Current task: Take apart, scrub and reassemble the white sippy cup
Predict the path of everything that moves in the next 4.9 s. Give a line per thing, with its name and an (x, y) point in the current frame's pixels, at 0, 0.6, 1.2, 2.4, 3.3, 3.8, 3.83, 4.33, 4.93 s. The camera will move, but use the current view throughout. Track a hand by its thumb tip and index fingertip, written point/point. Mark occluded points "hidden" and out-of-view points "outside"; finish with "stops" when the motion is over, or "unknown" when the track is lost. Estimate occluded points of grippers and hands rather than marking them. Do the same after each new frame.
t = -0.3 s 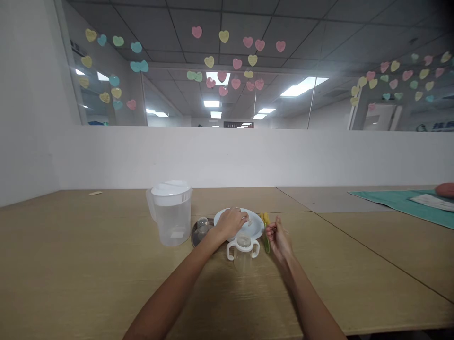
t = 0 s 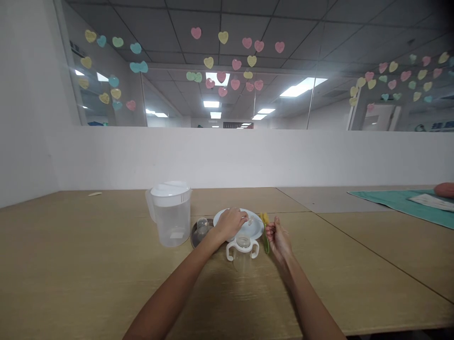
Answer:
thin wire straw brush: (262, 225) (256, 222) (257, 221) (256, 221) (255, 219) (257, 220) stops
right hand: (275, 216)/(270, 225) (262, 222)/(261, 221) stops

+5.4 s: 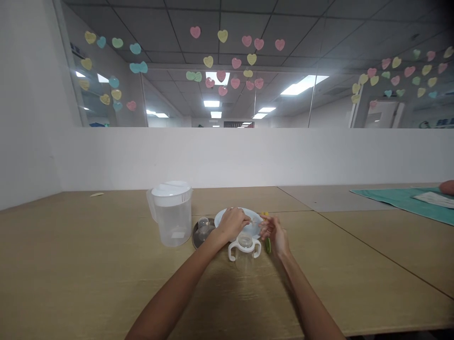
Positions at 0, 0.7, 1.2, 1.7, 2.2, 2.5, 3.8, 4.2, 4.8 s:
clear straw with round valve disc: (253, 223) (258, 224) (261, 224) (260, 223) (264, 226) (267, 224) (251, 221) (246, 213) (239, 201)
thin wire straw brush: (259, 223) (263, 227) (264, 227) (266, 227) hidden hidden hidden (250, 230) (250, 230)
left hand: (250, 222)/(250, 225) (255, 222)/(255, 228) (258, 221)/(259, 228) (257, 222)/(259, 228) (262, 223)/(264, 229) (263, 224)/(263, 227) (248, 220)/(249, 222) (240, 233)/(243, 235) (238, 201)/(243, 202)
right hand: (274, 216)/(262, 218) (266, 221)/(265, 239) (268, 225)/(264, 239) (272, 226)/(267, 234) (270, 228)/(267, 239) (276, 224)/(270, 234) (298, 228)/(285, 237) (273, 225)/(265, 232) (269, 226)/(264, 229)

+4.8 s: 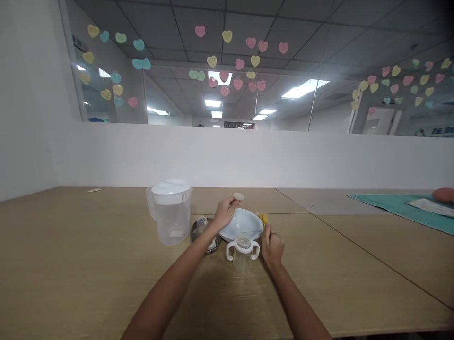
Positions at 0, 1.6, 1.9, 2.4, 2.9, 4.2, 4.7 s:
clear straw with round valve disc: (238, 201) (264, 214) (261, 212) (264, 216) (263, 211) (261, 218) (260, 224)
left hand: (237, 201)/(242, 203) (263, 216)/(264, 222) (259, 214)/(261, 218) (260, 216)/(263, 222) (259, 211)/(261, 217) (256, 217)/(260, 222) (257, 224)/(261, 229)

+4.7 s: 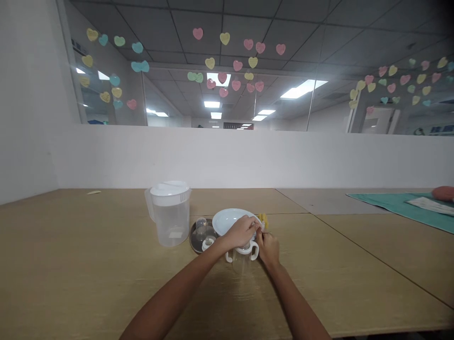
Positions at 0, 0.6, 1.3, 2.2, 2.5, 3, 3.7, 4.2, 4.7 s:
clear straw with round valve disc: (259, 225) (265, 217) (259, 231) (244, 241) (244, 243) (241, 257) (242, 258) (242, 258) (243, 246)
left hand: (257, 224)/(261, 229) (260, 218)/(266, 220) (254, 233)/(255, 237) (238, 245)/(255, 237) (243, 253)/(261, 243) (244, 249)/(252, 244) (246, 245)/(253, 238) (247, 245)/(253, 242) (251, 232)/(255, 222)

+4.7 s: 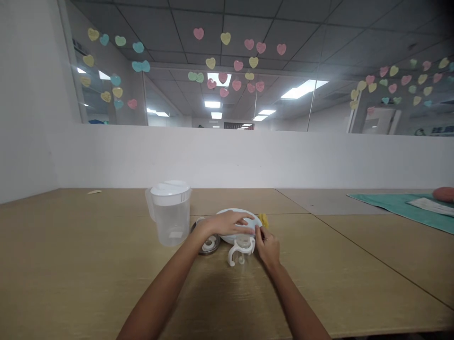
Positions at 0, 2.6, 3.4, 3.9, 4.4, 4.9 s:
white lid ring with nipple: (209, 244) (272, 227) (270, 227) (258, 240) (252, 238) (250, 233)
right hand: (257, 228)/(254, 235) (264, 233)/(273, 229) (262, 231)/(273, 222) (251, 248)/(259, 233) (248, 246)/(252, 231) (250, 241)/(250, 230)

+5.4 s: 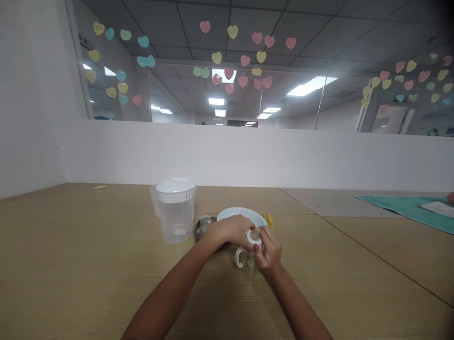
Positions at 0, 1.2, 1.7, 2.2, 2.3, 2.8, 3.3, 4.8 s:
left hand: (255, 253)/(253, 239) (250, 242)/(262, 240) (256, 238)/(266, 230) (255, 239)/(259, 230) (254, 239)/(264, 229) (259, 245)/(261, 232) (251, 244)/(269, 232) (221, 235)/(220, 227)
right hand: (255, 243)/(251, 234) (248, 243)/(252, 227) (246, 243)/(252, 224) (245, 243)/(253, 223) (245, 243)/(252, 224) (245, 243)/(253, 225) (245, 242)/(253, 226) (245, 242)/(248, 232)

